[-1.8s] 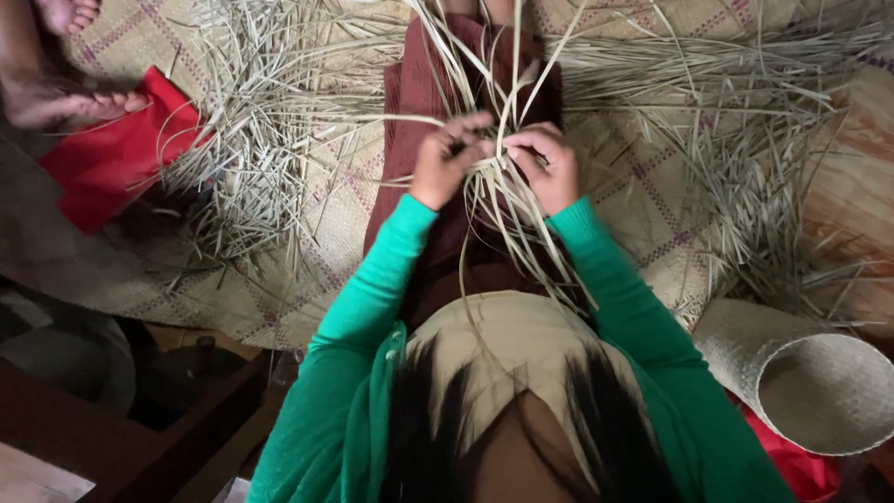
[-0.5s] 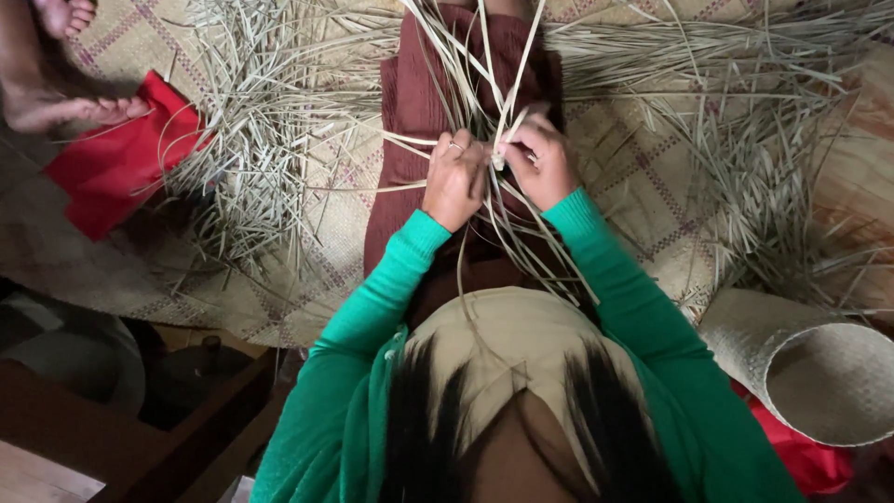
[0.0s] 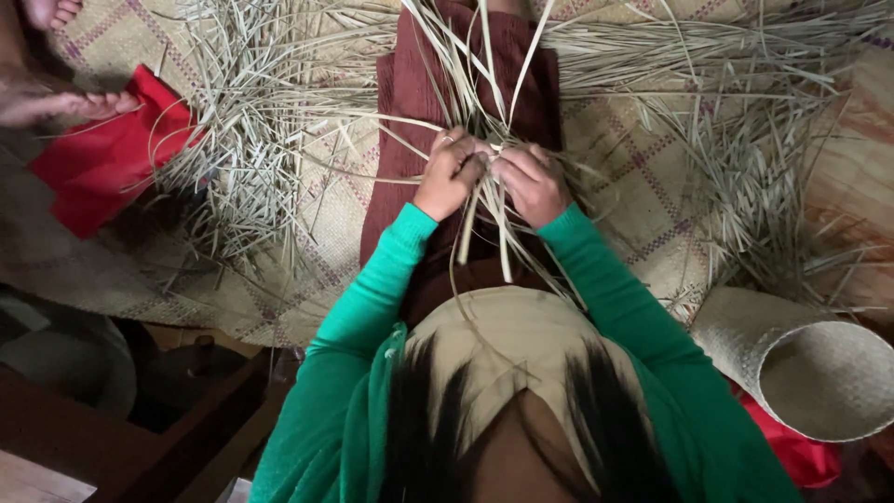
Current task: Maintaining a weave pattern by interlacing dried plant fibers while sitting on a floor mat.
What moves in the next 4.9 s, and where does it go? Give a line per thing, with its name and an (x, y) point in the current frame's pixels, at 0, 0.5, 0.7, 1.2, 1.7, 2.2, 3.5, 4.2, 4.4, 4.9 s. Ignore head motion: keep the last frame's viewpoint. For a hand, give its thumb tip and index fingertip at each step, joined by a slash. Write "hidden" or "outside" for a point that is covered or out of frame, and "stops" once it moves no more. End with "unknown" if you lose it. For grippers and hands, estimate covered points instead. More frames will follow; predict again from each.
partly woven bundle of dried plant fibers: (492, 158) (502, 157) (499, 157) (503, 163) (503, 156) (493, 157) (490, 153) (492, 144) (492, 144) (485, 104)
left hand: (486, 159)/(489, 160) (498, 165)/(496, 163) (498, 159)/(494, 158) (502, 170)/(498, 166) (498, 161)/(505, 164) (487, 148)/(490, 159) (479, 139)/(480, 140) (457, 155)/(457, 117) (448, 165)/(511, 99) (451, 103)/(478, 55)
right hand: (497, 168)/(488, 167) (497, 133)/(501, 134) (501, 140)/(515, 140) (505, 169)/(512, 170) (503, 146)/(511, 133) (503, 167)/(496, 161) (488, 168)/(528, 111) (502, 175)/(529, 113) (506, 162)/(525, 121) (485, 178)/(523, 83)

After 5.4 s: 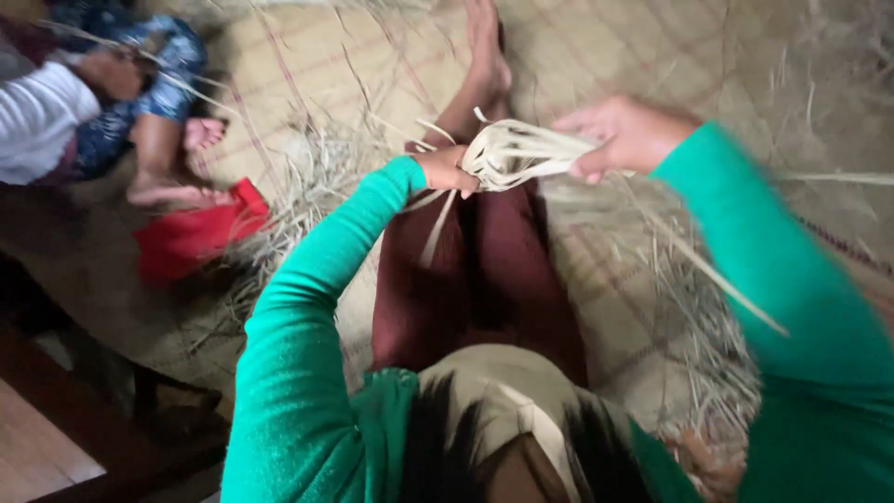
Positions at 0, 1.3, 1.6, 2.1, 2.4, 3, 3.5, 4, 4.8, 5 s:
partly woven bundle of dried plant fibers: (500, 154) (416, 85) (461, 82) (529, 75) (548, 84) (468, 151) (464, 213) stops
left hand: (471, 190)/(475, 193) (452, 43)/(454, 13) (453, 61)/(458, 24) (470, 45)/(497, 12) (507, 46)/(518, 23) (461, 114)/(464, 109) (401, 148)/(407, 124) (437, 204)/(435, 195) (459, 204)/(447, 188) (443, 200)/(444, 197)
right hand: (577, 175)/(556, 139) (616, 183)/(579, 108) (698, 199)/(670, 115) (732, 254)/(706, 205) (771, 281)/(765, 228) (450, 218)/(486, 115) (460, 239)/(470, 227) (469, 240)/(492, 222) (458, 255)/(481, 234) (452, 255)/(482, 230)

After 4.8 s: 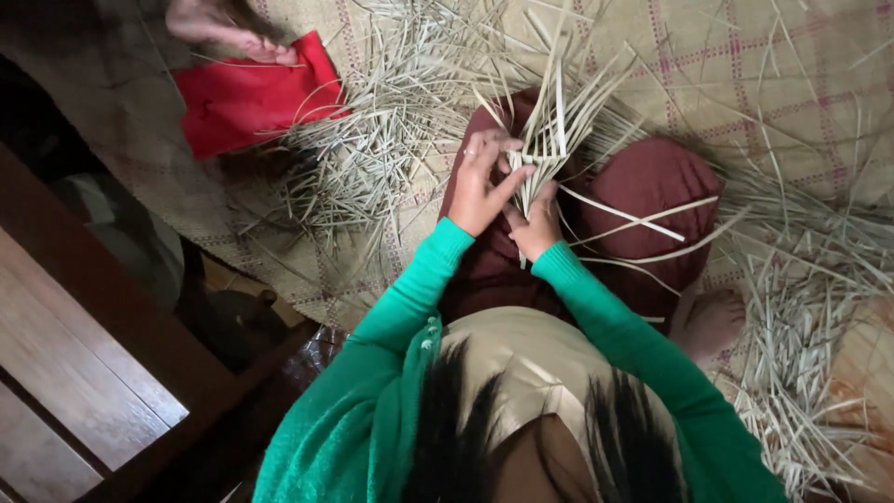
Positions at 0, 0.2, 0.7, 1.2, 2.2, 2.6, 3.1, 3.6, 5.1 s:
left hand: (532, 169)/(522, 143) (513, 154)/(513, 146) (506, 165)/(503, 165) (501, 160)/(506, 163) (502, 163)/(502, 161) (505, 168)/(503, 162) (512, 169)/(517, 145) (521, 175)/(525, 165) (507, 180)/(506, 173)
right hand: (504, 208)/(538, 187) (500, 213)/(542, 184) (566, 164)/(561, 155) (554, 164)/(552, 162) (537, 168)/(539, 175) (535, 167)/(535, 174) (539, 168)/(540, 169) (535, 170)/(538, 147) (541, 166)/(544, 164)

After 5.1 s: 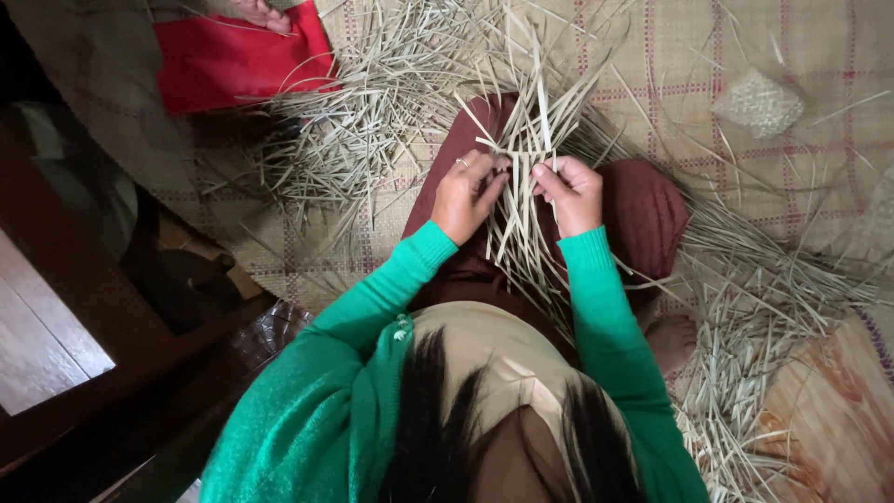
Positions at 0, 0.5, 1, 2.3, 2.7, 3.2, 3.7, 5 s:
left hand: (506, 178)/(506, 170) (513, 174)/(512, 177) (509, 176)/(503, 175) (516, 184)/(515, 182) (514, 186)/(512, 184) (523, 175)/(511, 176) (517, 150)/(496, 133) (502, 172)/(500, 161)
right hand: (537, 169)/(539, 168) (532, 174)/(533, 175) (537, 180)/(534, 182) (529, 177)/(547, 149) (529, 163)/(527, 159) (506, 183)/(525, 181) (511, 182)/(521, 176) (521, 181)/(530, 167)

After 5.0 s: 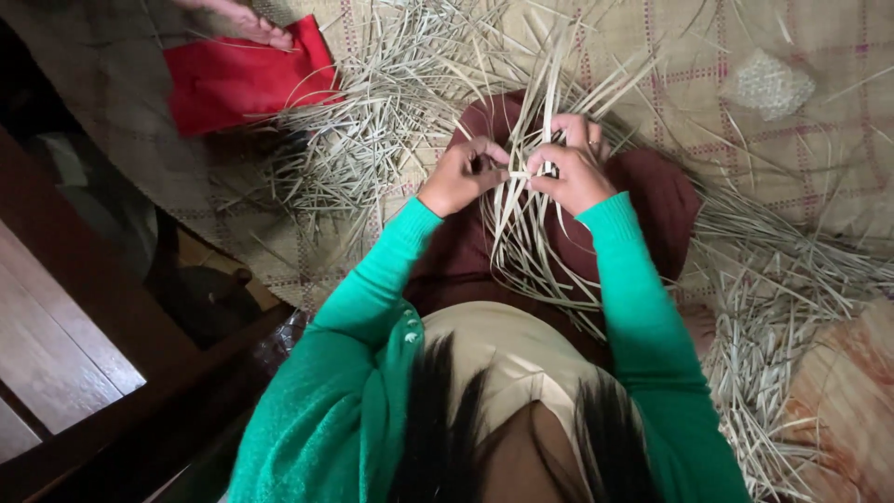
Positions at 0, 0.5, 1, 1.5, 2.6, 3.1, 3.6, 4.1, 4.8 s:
left hand: (508, 176)/(505, 165) (503, 172)/(508, 174) (502, 169)/(504, 167) (509, 180)/(512, 179) (519, 174)/(523, 177) (514, 167)/(513, 169) (524, 180)/(519, 180) stops
right hand: (527, 183)/(536, 168) (509, 170)/(516, 160) (513, 179)/(507, 177) (533, 159)/(525, 161) (530, 167)/(535, 164) (525, 182)/(518, 177) (532, 166)/(530, 167) (531, 166)/(533, 160) (530, 172)/(533, 168)

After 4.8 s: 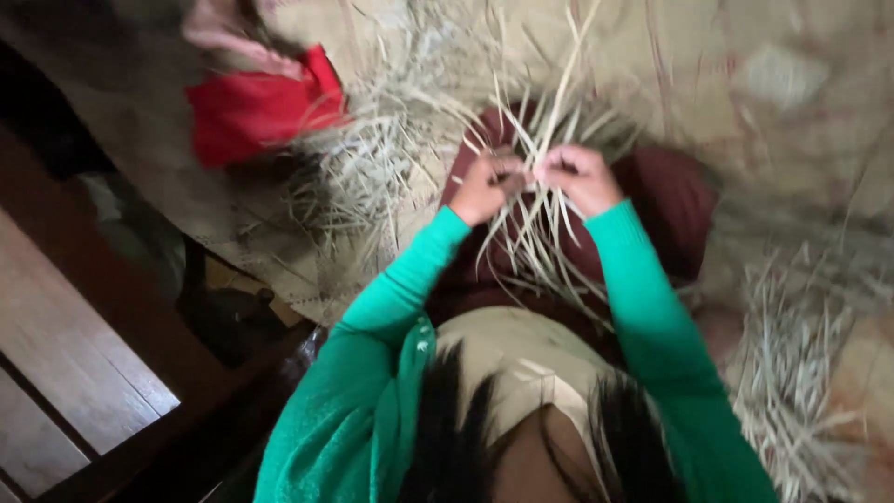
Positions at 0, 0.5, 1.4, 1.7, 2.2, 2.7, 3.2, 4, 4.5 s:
left hand: (524, 179)/(524, 185) (526, 173)/(516, 185) (530, 181)/(521, 182) (531, 189)/(523, 190) (519, 186)/(525, 189) (479, 141)/(464, 139) (512, 180)/(509, 182) (529, 189)/(529, 189) (531, 194)/(533, 193)

